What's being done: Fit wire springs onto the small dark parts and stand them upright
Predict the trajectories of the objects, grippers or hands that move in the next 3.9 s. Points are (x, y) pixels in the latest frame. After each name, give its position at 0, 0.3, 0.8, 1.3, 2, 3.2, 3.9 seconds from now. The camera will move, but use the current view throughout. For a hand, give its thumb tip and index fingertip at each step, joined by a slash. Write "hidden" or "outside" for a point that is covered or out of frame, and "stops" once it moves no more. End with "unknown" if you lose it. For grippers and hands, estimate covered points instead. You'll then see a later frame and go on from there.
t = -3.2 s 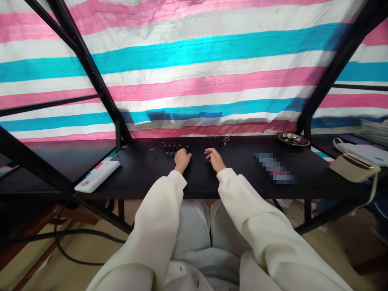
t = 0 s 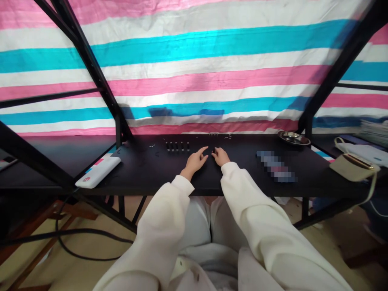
small black binder clip: (214, 151) (209, 154) (206, 150) (205, 150) (206, 152) (193, 150) (191, 151)
left hand: (207, 157)/(207, 147) (208, 157)/(210, 151) (204, 150)/(203, 150) (205, 153)/(205, 150) (206, 153)/(206, 151) (182, 145)/(186, 149) (189, 156)/(188, 155)
right hand: (212, 154)/(212, 154) (209, 156)/(207, 156) (212, 152)/(208, 149) (216, 152)/(213, 147) (208, 154)/(206, 152) (192, 153)/(195, 150) (196, 153)/(190, 150)

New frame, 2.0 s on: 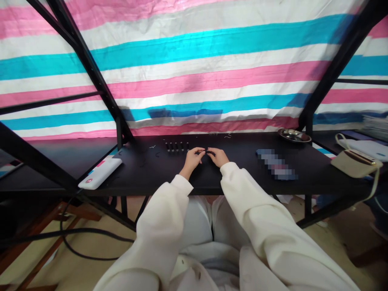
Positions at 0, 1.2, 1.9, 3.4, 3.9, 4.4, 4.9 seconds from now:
small black binder clip: (206, 151) (193, 150) (191, 151) (194, 147) stops
left hand: (206, 152)/(205, 150) (181, 145)/(186, 149) (189, 155)/(188, 154) (192, 148)/(192, 147) (191, 147)/(192, 147) (190, 148)/(190, 149) (190, 150)/(188, 151)
right hand: (208, 153)/(206, 151) (192, 153)/(195, 150) (196, 153)/(190, 150) (195, 149)/(195, 150) stops

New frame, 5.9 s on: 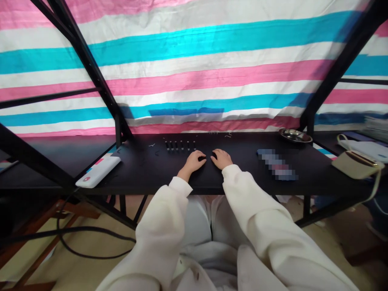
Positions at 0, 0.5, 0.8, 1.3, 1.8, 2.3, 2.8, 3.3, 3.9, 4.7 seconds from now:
small black binder clip: (195, 145) (195, 145) (195, 145) (195, 145) (195, 145) (195, 145) (195, 145) (195, 146) (200, 153) (203, 152)
left hand: (205, 160)/(206, 157) (205, 159)/(208, 157) (204, 159)/(208, 157) (204, 159)/(207, 157) (206, 160)/(209, 156) (209, 161)/(211, 155) (191, 147)/(194, 151) (188, 147)/(192, 151) (200, 152)/(195, 146) (200, 149)/(199, 149)
right hand: (211, 156)/(211, 152) (212, 158)/(211, 152) (212, 158)/(210, 153) (243, 149)/(251, 142) (226, 151)/(229, 147) (225, 152)/(228, 148) (207, 155)/(206, 150) (192, 150)/(195, 148) (199, 155)/(198, 155) (206, 147)/(206, 150)

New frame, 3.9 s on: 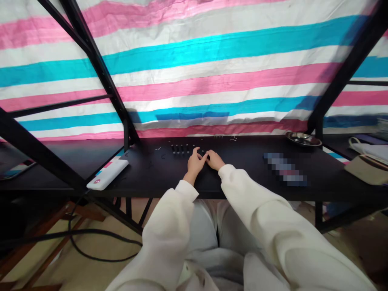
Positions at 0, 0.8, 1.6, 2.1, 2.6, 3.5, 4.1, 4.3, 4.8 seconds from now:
small black binder clip: (206, 156) (210, 155) (205, 153) (205, 153) (204, 153) (209, 155) (209, 158) (209, 158) (218, 152)
left hand: (206, 155)/(201, 149) (207, 152)/(206, 152) (205, 149)/(204, 158) (204, 148)/(204, 160) (203, 149)/(203, 160) (211, 156)/(209, 155) (209, 153)/(208, 157) (208, 153)/(208, 156) (206, 156)/(206, 159)
right hand: (205, 158)/(205, 158) (213, 151)/(213, 153) (212, 152)/(213, 156) (212, 153)/(212, 154) (212, 153)/(211, 153) (211, 155)/(211, 155) (208, 163)/(207, 165) (206, 164)/(208, 166) (217, 153)/(217, 155)

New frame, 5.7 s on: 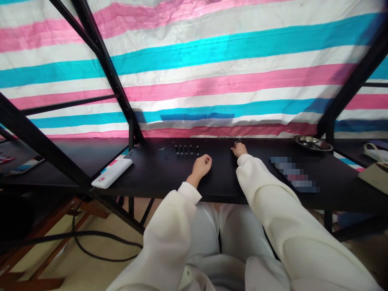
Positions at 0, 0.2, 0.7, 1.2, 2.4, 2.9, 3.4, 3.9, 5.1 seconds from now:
small black binder clip: (198, 150) (198, 150) (198, 150) (197, 150) (212, 159) (216, 158) (218, 163) (229, 155) (236, 147)
left hand: (210, 160)/(211, 162) (210, 160)/(211, 162) (210, 160)/(211, 162) (200, 158)/(194, 146) (214, 154)/(212, 156) (218, 158)/(216, 159) (214, 157)/(213, 157) (210, 158)/(211, 157) (210, 159)/(212, 157)
right hand: (232, 148)/(233, 148) (234, 150)/(233, 149) (235, 151)/(238, 149) (227, 160)/(229, 160) (219, 161)/(220, 162) (217, 162)/(219, 162) (216, 164)/(218, 164) (227, 150)/(228, 154) (236, 150)/(236, 149)

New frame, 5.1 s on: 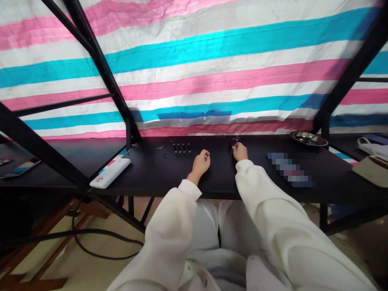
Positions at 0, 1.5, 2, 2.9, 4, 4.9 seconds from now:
small black binder clip: (189, 147) (189, 147) hidden hidden hidden (218, 156)
left hand: (208, 157)/(210, 155) (196, 154)/(192, 147) (196, 151)/(187, 140) (196, 153)/(197, 145) (201, 147)/(204, 146) (219, 153)/(216, 153)
right hand: (234, 148)/(233, 146) (232, 157)/(231, 158) (230, 157)/(229, 158) (230, 157)/(229, 158) (230, 157)/(229, 158) (221, 154)/(221, 155)

